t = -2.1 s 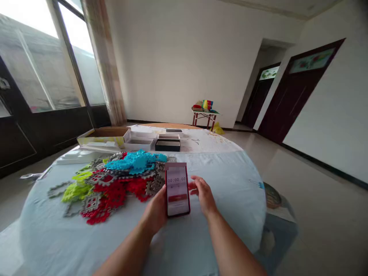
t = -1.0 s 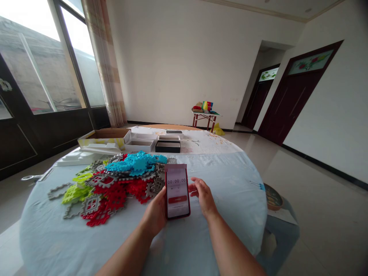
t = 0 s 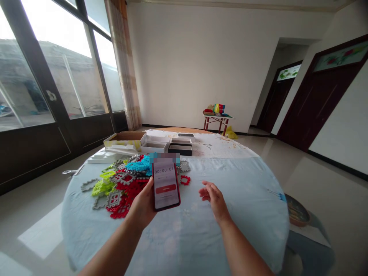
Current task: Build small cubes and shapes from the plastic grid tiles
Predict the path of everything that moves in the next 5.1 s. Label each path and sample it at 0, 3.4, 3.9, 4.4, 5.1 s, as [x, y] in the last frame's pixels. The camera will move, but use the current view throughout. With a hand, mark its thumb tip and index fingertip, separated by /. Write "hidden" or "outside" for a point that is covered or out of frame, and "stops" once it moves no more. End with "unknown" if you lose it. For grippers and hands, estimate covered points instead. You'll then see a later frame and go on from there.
pile of colorful plastic grid tiles: [130, 182] [145, 187] [149, 187] [161, 185] [178, 185]
left hand: [157, 179]/[166, 175] [111, 163]/[114, 163] [125, 161]/[126, 159] [139, 160]/[139, 159] [163, 161]/[161, 158]

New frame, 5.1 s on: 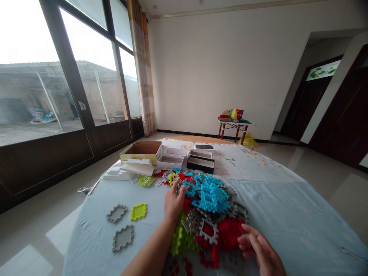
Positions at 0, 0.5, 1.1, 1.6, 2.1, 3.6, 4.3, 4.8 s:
pile of colorful plastic grid tiles: [202, 216] [213, 221] [205, 217] [205, 217] [205, 210] [216, 216] [212, 221] [207, 223]
left hand: [184, 186]/[181, 180] [196, 192]/[194, 178] [163, 207]/[157, 196] [154, 179]/[149, 174] [162, 179]/[159, 173] [200, 173]/[199, 169] [191, 193]/[191, 180] outside/[200, 243]
right hand: [252, 235]/[243, 228] [267, 238]/[257, 229] [244, 214]/[241, 205] [250, 219]/[247, 211] [247, 216]/[244, 210] [265, 211]/[261, 208] [259, 211]/[257, 202] [248, 210]/[247, 202]

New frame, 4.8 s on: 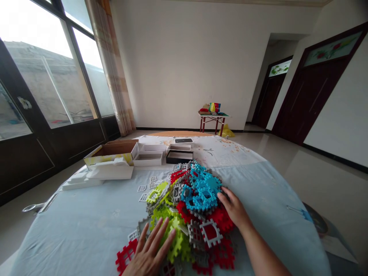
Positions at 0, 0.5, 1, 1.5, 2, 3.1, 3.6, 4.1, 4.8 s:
pile of colorful plastic grid tiles: [187, 213] [188, 208] [186, 200] [186, 197] stops
shallow black box: [179, 156] [179, 156] [179, 156] [179, 156] [194, 157] [204, 159] stops
shallow white box: [148, 159] [148, 159] [148, 159] [148, 159] [166, 158] [177, 159] stops
yellow cardboard box with hinged lid: [113, 153] [113, 153] [113, 153] [113, 153] [113, 153] [113, 151] [117, 153] [136, 155] [143, 155]
white packaging insert with cutouts: [111, 170] [111, 170] [111, 170] [111, 170] [111, 170] [111, 170] [111, 170] [111, 170] [124, 179]
left hand: outside/[176, 234] [164, 216]/[166, 195] [153, 179]/[155, 172] [168, 161]/[166, 157] [183, 159]/[181, 155] [147, 150]/[144, 145] [113, 161]/[107, 159] [131, 159]/[128, 156] [129, 177]/[127, 172]
right hand: [219, 194]/[219, 187] [218, 178]/[217, 180] [192, 165]/[194, 162] [205, 167]/[205, 164] [223, 178]/[223, 176] [225, 182]/[225, 180] stops

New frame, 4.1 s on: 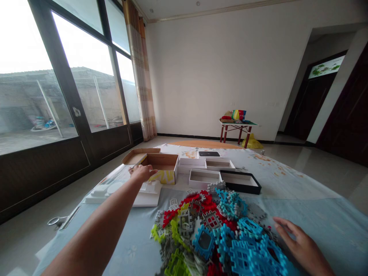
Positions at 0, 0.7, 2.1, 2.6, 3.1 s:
yellow cardboard box with hinged lid: [159, 168] [167, 170] hidden hidden [174, 183]
white packaging insert with cutouts: [146, 195] [145, 196] [124, 223] stops
left hand: [153, 172]/[150, 168] [151, 196]/[149, 188] unknown

